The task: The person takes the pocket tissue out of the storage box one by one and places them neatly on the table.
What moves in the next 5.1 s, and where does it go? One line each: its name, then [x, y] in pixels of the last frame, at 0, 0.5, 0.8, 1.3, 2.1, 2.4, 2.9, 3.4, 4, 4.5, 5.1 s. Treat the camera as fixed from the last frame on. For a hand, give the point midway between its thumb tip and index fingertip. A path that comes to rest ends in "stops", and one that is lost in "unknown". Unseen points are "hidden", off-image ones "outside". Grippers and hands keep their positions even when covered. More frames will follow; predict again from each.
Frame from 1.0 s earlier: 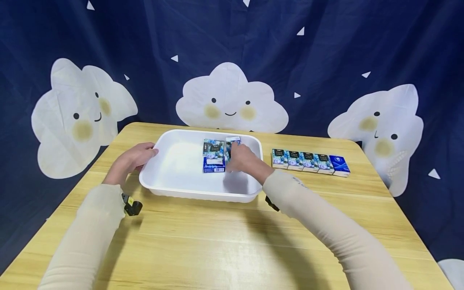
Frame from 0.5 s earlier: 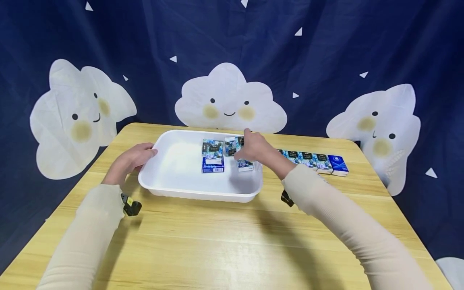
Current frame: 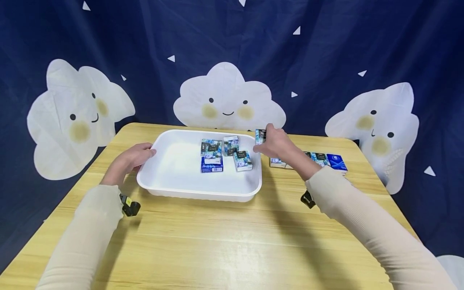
blue floral tissue pack with black label: [262, 139] [272, 150] [272, 161] [274, 174] [274, 176] [273, 176] [272, 173] stops
right hand: [262, 138] [270, 149] [270, 160] [272, 173] [273, 175] [274, 175] [272, 173] [272, 172] [268, 158] [244, 154] [233, 160]

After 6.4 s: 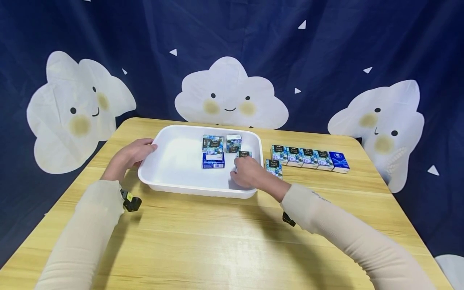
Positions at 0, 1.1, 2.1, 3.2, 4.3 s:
blue floral tissue pack with black label: [245, 160] [243, 161] [247, 146] [280, 156] [290, 170]
right hand: [233, 170] [237, 165] [242, 147] [276, 153] [286, 165]

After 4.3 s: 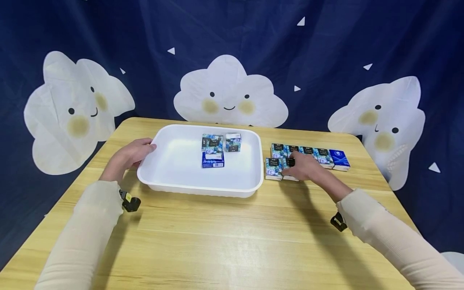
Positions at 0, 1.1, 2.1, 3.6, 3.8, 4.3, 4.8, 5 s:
blue floral tissue pack with black label: [233, 143] [233, 143] [233, 143] [233, 143] [233, 144] [233, 155] stops
right hand: [286, 164] [282, 162] [282, 161] [234, 141] [234, 143] [234, 151] [230, 148] [228, 151]

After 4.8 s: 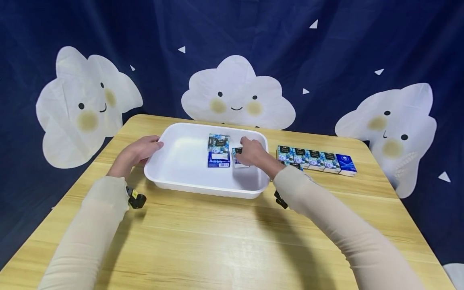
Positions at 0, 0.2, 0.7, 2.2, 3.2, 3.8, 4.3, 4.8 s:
blue floral tissue pack with black label: [240, 157] [240, 157] [240, 159] [245, 152] [284, 143] [304, 158] [314, 167] [314, 174]
right hand: [237, 148] [234, 151] [235, 157] [240, 150] [279, 141] [300, 154] [309, 164] [308, 170]

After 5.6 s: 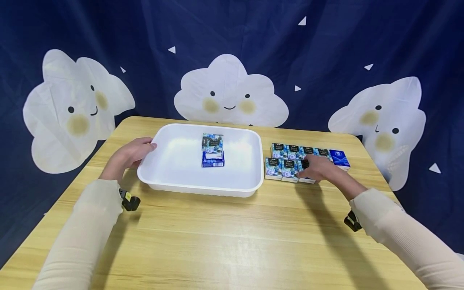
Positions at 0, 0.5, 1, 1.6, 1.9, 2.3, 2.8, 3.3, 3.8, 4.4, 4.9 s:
right hand: [300, 167] [301, 168] [301, 167] [301, 162] [294, 155] [278, 147] [251, 141] [225, 143] [211, 143] stops

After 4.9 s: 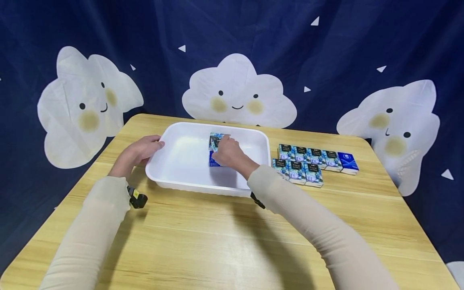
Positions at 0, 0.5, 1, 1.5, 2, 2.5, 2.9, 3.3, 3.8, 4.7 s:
blue floral tissue pack with black label: [219, 147] [220, 153] [220, 159] [223, 156] [238, 148] [273, 137] [301, 145] [319, 155] [332, 168] [331, 174]
right hand: [219, 145] [217, 153] [215, 157] [220, 154] [236, 148] [270, 137] [298, 142] [317, 151] [330, 164] [327, 170]

